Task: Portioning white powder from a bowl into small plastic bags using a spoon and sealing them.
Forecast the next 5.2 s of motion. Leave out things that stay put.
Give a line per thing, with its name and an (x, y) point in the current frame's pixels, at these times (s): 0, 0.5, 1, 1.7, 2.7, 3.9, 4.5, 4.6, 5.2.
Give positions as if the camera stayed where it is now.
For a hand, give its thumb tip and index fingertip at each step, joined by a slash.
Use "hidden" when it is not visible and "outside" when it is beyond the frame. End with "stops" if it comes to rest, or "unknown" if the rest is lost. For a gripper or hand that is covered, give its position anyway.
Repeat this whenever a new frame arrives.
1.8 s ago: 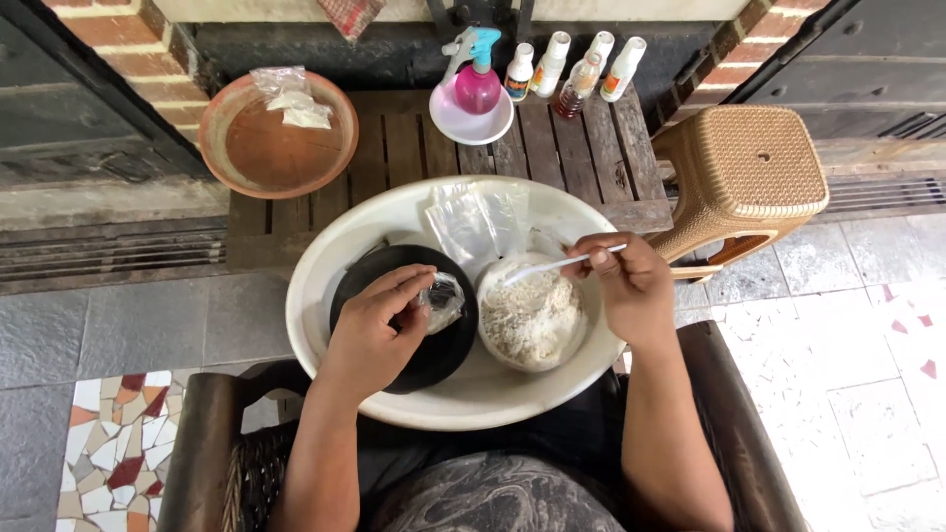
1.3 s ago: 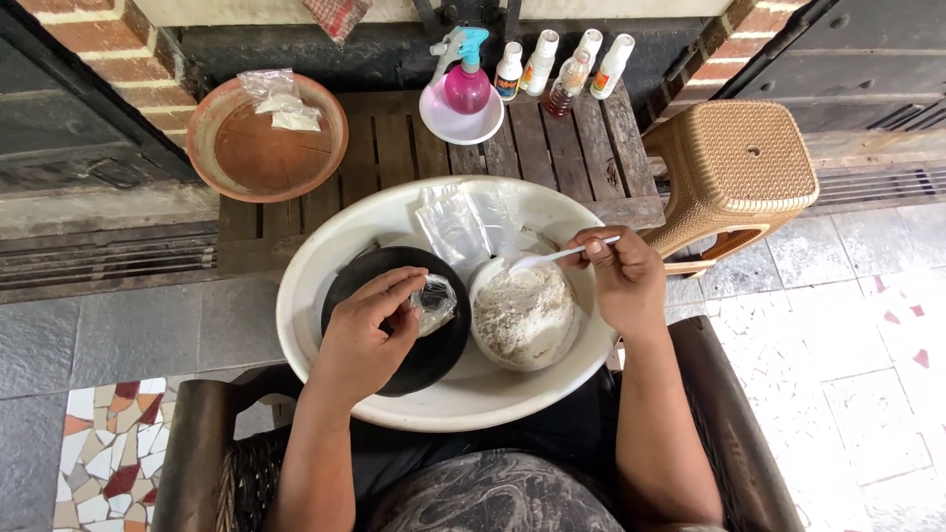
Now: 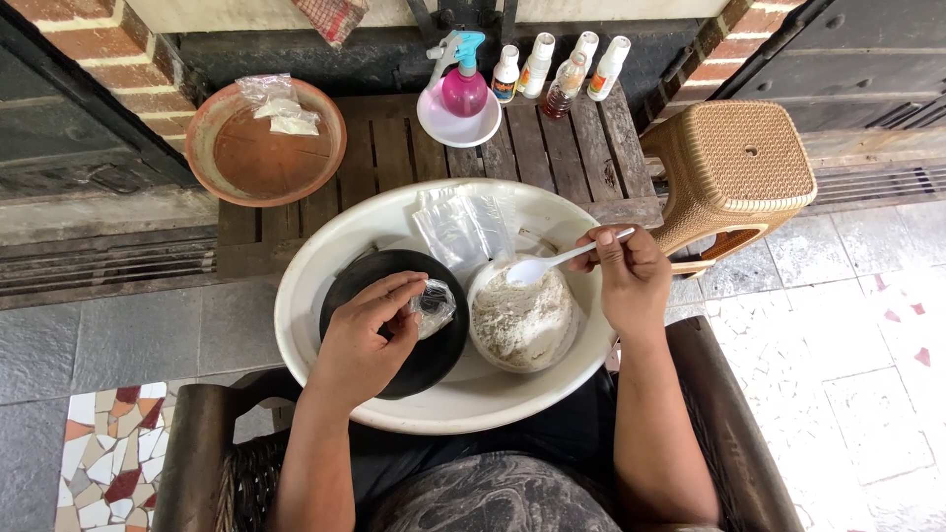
white plastic spoon: (562, 257) (552, 265) (457, 304) (553, 261) (548, 253) stops
small clear plastic bag with powder: (432, 306) (433, 306) (434, 305) (430, 305) (424, 307) (411, 307) (422, 277) (431, 278) (423, 281)
left hand: (415, 314)/(427, 284) (415, 317)/(431, 287) (414, 313)/(430, 281) (410, 311)/(426, 280) (404, 314)/(421, 279) (414, 331)/(423, 299) (407, 310)/(403, 307) (410, 309)/(407, 303) (428, 312)/(418, 311)
right hand: (608, 232)/(593, 240) (610, 232)/(591, 240) (476, 305)/(475, 296) (584, 244)/(583, 231) (441, 325)/(435, 312) (440, 318)/(428, 307) (441, 311)/(460, 256) (446, 310)/(462, 302) (444, 292)/(443, 304)

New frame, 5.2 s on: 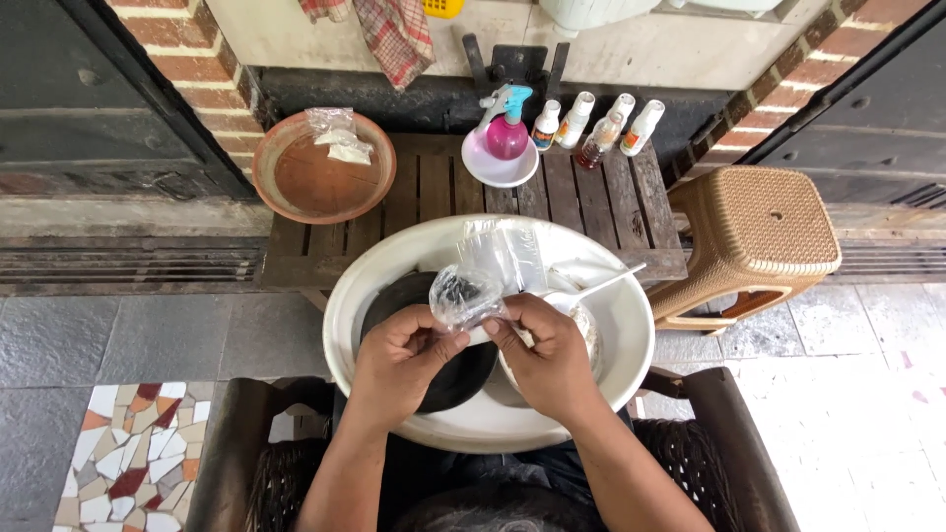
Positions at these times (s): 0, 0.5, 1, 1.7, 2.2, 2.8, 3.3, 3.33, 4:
small clear plastic bag with powder: (467, 303) (476, 309) (481, 320) (453, 307) (451, 307) (441, 300) (445, 306) (443, 305) (483, 323)
left hand: (467, 333)/(458, 331) (464, 330)/(461, 329) (481, 342)/(481, 333) (447, 328)/(452, 318) (446, 327)/(457, 302) (430, 322)/(442, 299) (436, 326)/(443, 296) (436, 325)/(444, 298) (472, 344)/(474, 338)
right hand: (487, 315)/(484, 326) (495, 330)/(497, 331) (482, 331)/(481, 325) (623, 476)/(578, 367) (514, 404)/(505, 322) (561, 403)/(534, 320) (565, 321)/(542, 260) (562, 325)/(535, 262) (489, 338)/(493, 346)

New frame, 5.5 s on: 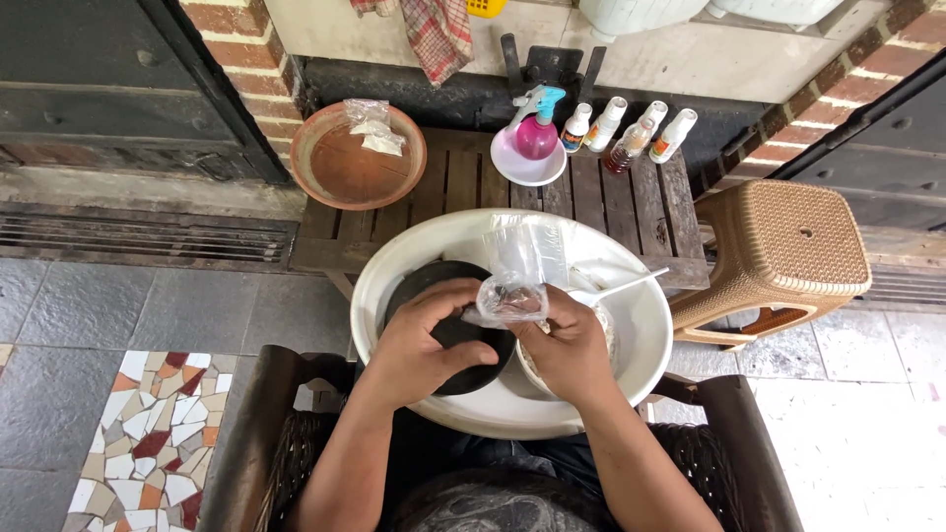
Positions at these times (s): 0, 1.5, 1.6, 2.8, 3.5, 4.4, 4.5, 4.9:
small clear plastic bag with powder: (510, 303) (480, 309) (485, 316) (466, 307) (472, 315) (478, 323) (479, 321) (482, 350)
left hand: (500, 351)/(486, 294) (481, 352)/(449, 263) (481, 332)/(471, 305) (441, 313)/(432, 317) (445, 326)/(461, 290) (452, 313)/(457, 314) (461, 318)/(460, 307) (469, 349)/(464, 370)
right hand: (501, 311)/(502, 310) (490, 327)/(487, 303) (500, 325)/(495, 303) (491, 302)/(486, 284) (496, 297)/(488, 284) (500, 308)/(501, 313) (497, 312)/(498, 317) (492, 338)/(502, 338)

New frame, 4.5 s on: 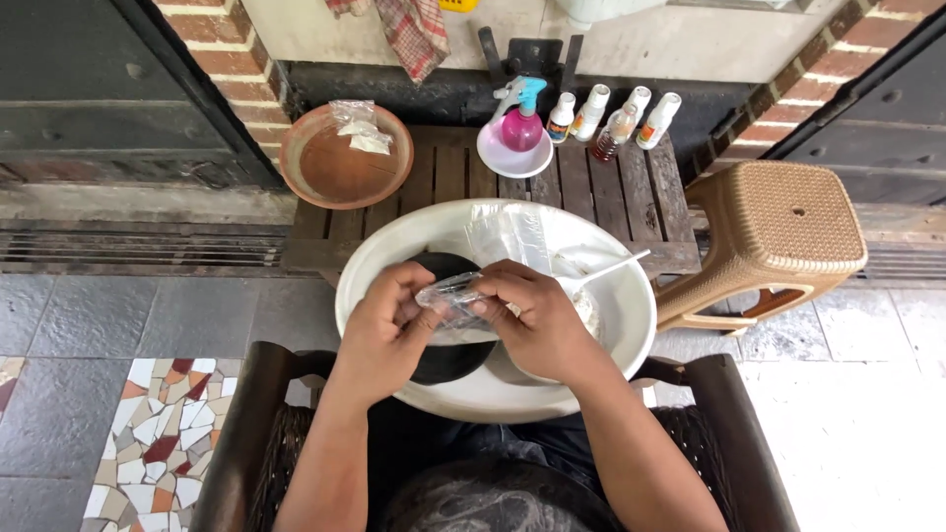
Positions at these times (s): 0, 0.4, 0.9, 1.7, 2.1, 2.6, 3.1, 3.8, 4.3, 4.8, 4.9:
small clear plastic bag with powder: (455, 307) (457, 336) (451, 306) (451, 324) (446, 314) (446, 316) (440, 321) (451, 307) (441, 301) stops
left hand: (438, 306)/(437, 295) (442, 334)/(440, 355) (422, 313)/(427, 305) (442, 333)/(441, 330) (425, 319)/(424, 300) (423, 312)/(413, 280) (434, 314)/(409, 265) (425, 309)/(430, 306) (420, 306)/(419, 305) (435, 317)/(409, 338) (439, 319)/(418, 336)
right hand: (472, 298)/(473, 302) (469, 324)/(479, 324) (466, 320)/(482, 306) (469, 325)/(477, 327) (471, 315)/(476, 315) (471, 323)/(475, 275) (440, 311)/(423, 290) (448, 304)/(439, 253) (467, 306)/(459, 272) (466, 320)/(457, 258) (467, 292)/(468, 270)

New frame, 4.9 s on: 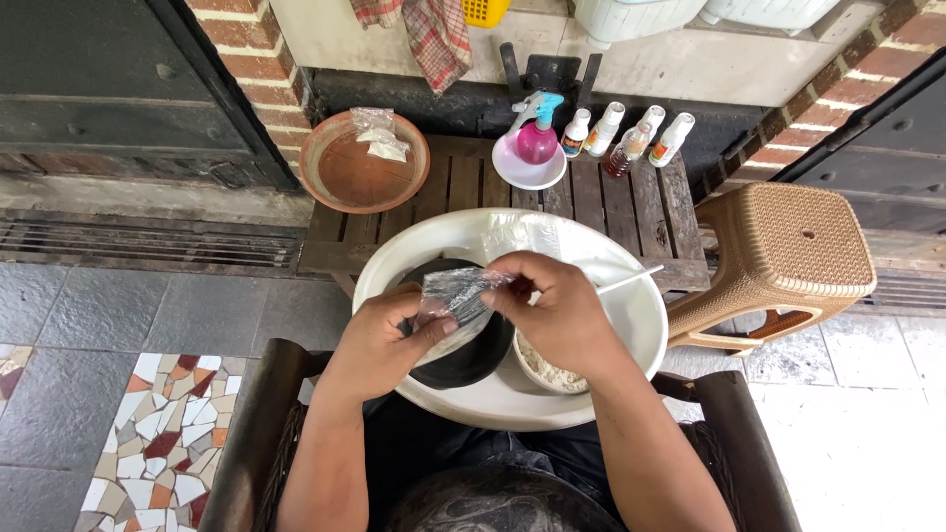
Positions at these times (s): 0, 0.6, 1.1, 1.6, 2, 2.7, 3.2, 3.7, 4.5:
small clear plastic bag with powder: (455, 301) (461, 301) (454, 304) (461, 305) (458, 307) (462, 295) (461, 300) (465, 296) (474, 307)
left hand: (458, 322)/(437, 338) (439, 290)/(442, 289) (440, 303)/(437, 290) (447, 309)/(449, 296) (438, 299)/(445, 298) (435, 285)/(431, 284) (444, 286)/(443, 290) (459, 301)/(443, 299) (463, 302)/(453, 303)
right hand: (486, 297)/(487, 275) (487, 282)/(484, 277) (481, 291)/(475, 290) (477, 292)/(473, 289) (477, 299)/(476, 294) (484, 287)/(489, 288) (471, 293)/(479, 284) (485, 287)/(480, 283) (492, 295)/(499, 284)

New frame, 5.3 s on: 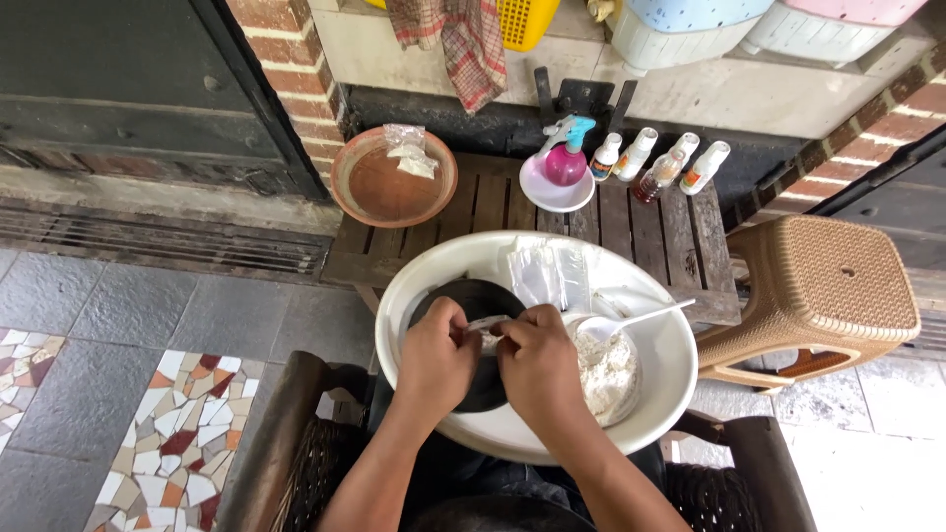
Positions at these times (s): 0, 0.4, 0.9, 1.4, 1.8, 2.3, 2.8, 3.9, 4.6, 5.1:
left hand: (474, 335)/(465, 333) (456, 338)/(451, 338) (475, 320)/(463, 330) (465, 325)/(451, 330) (461, 333)/(479, 330) (448, 343)/(463, 338) (460, 344)/(476, 328) stops

